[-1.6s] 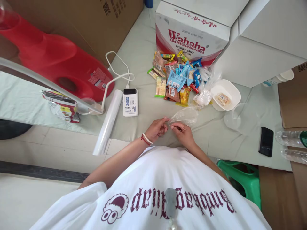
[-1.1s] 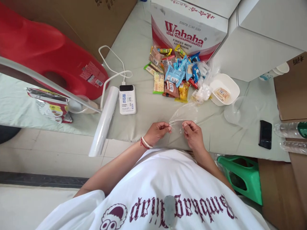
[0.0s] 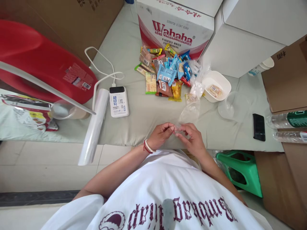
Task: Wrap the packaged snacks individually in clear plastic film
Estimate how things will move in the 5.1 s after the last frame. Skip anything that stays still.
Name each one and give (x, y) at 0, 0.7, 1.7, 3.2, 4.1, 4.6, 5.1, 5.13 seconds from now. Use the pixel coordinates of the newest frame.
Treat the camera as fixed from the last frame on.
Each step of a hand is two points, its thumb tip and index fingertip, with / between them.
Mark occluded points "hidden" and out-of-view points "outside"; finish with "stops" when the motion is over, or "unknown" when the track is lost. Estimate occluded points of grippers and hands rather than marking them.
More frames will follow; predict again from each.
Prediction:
clear plastic film sheet: (188, 116) (180, 121) (180, 128) (182, 127) (174, 118) (181, 120) (169, 117) (167, 117)
yellow snack packet: (176, 90) (176, 90) (176, 90) (176, 122) (176, 121) (177, 121) (173, 120) (173, 120)
left hand: (175, 126)/(175, 131) (167, 127)/(169, 124) (167, 125)/(171, 121) (169, 131)/(163, 111) (151, 115)/(151, 117) (172, 123)/(179, 119) (150, 114)/(155, 111) (146, 111)/(149, 108)
right hand: (179, 132)/(180, 130) (186, 124)/(186, 118) (198, 127)/(196, 127) (185, 124)/(178, 119) (194, 112)/(194, 115) (184, 107)/(182, 107) (179, 131)/(170, 128) (179, 132)/(170, 128)

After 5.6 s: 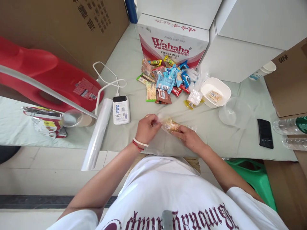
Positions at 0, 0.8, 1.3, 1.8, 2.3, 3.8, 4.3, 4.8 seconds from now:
clear plastic film sheet: (169, 125) (180, 124) (188, 124) (209, 90) stops
yellow snack packet: (172, 126) (181, 125) (188, 124) (209, 90) stops
clear plastic film sheet: (195, 97) (195, 97) (195, 97) (195, 97) (195, 97) (178, 126) (177, 126) (172, 126)
left hand: (163, 124)/(161, 125) (175, 127)/(177, 122) (182, 145)/(190, 127) (157, 146)/(161, 133) (149, 142)/(153, 139) (166, 124)/(165, 128) (168, 122)/(166, 125) (169, 119)/(169, 124)
right hand: (176, 134)/(173, 135) (179, 124)/(175, 122) (189, 127)/(189, 119) (209, 87)/(211, 86) (206, 89)/(214, 84) (181, 125)/(182, 126) (188, 124)/(188, 126) (177, 124)/(178, 124)

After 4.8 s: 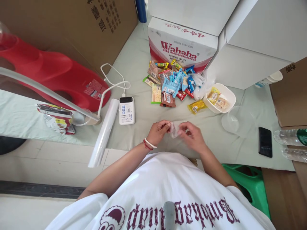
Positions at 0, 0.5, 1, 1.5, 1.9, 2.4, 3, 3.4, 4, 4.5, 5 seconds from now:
clear plastic film sheet: (175, 130) (172, 125) (179, 123) (183, 122) (181, 127) (181, 133) (181, 130) (188, 131) (184, 130) (181, 126) (187, 118)
left hand: (172, 124)/(172, 128) (170, 122)/(171, 126) (156, 119)/(156, 122) (153, 120)/(155, 120) (178, 126)/(178, 138) (178, 133)/(175, 135) (166, 124)/(163, 135) (185, 131)/(183, 127) (177, 119)/(174, 125) (168, 121)/(161, 122) (161, 124)/(157, 123)
right hand: (180, 129)/(180, 128) (175, 124)/(177, 125) (205, 135)/(206, 137) (221, 124)/(222, 126) (202, 135)/(202, 136) (209, 135)/(205, 133) (187, 124)/(187, 125) (185, 127)/(188, 130) (188, 127)/(185, 131) (200, 124)/(200, 128) (208, 113)/(206, 111)

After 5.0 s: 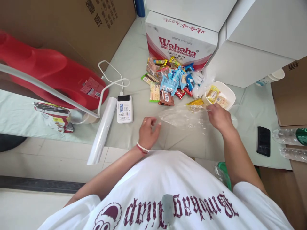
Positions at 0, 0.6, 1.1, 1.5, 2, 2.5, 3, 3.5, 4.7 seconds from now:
clear plastic film sheet: (185, 117) (185, 125) (169, 131) (169, 131) (169, 131) (169, 131) (172, 126) (168, 124) (167, 129)
yellow snack packet: (196, 104) (196, 104) (202, 104) (189, 136) (191, 134) (174, 127) (174, 127) (173, 128) (170, 129)
left hand: (159, 123)/(155, 121) (170, 120)/(164, 121) (145, 130)/(143, 119) (151, 130)/(153, 132) (158, 138)/(163, 128) (150, 147)/(160, 139) (148, 129)/(148, 130) (166, 136)/(166, 134) (159, 130)/(155, 132)
right hand: (206, 112)/(205, 110) (202, 122)/(201, 123) (200, 109)/(202, 102) (195, 140)/(187, 132) (199, 138)/(191, 128) (191, 148)/(185, 134) (196, 126)/(194, 127) (181, 115)/(179, 114) (176, 141)/(170, 139)

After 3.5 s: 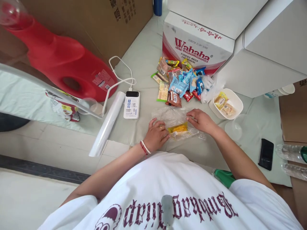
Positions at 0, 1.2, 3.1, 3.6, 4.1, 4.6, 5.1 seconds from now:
clear plastic film sheet: (177, 125) (174, 130) hidden (228, 108) stops
yellow snack packet: (178, 129) (175, 130) hidden (228, 108) stops
clear plastic film sheet: (206, 96) (206, 96) (206, 96) (206, 96) (195, 120) (188, 128) (183, 127)
left hand: (170, 136)/(170, 134) (164, 129)/(159, 131) (167, 130)/(165, 128) (154, 134)/(151, 132) (176, 133)/(176, 130) (189, 134)/(188, 132) (187, 129)/(184, 133)
right hand: (187, 118)/(185, 116) (179, 142)/(174, 140) unknown

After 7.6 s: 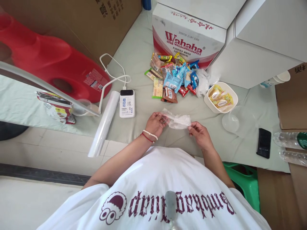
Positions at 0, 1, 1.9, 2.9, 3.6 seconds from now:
clear plastic film sheet: (178, 121) (170, 131) (169, 110) (178, 126) (174, 128)
left hand: (163, 113)/(160, 115) (156, 109)/(155, 114) (164, 112)/(162, 118) (165, 132)/(168, 124) (157, 139)/(166, 120)
right hand: (188, 127)/(189, 128) (181, 127)/(177, 127) (169, 124)/(170, 125) (196, 119)/(196, 122) (187, 99)/(190, 100)

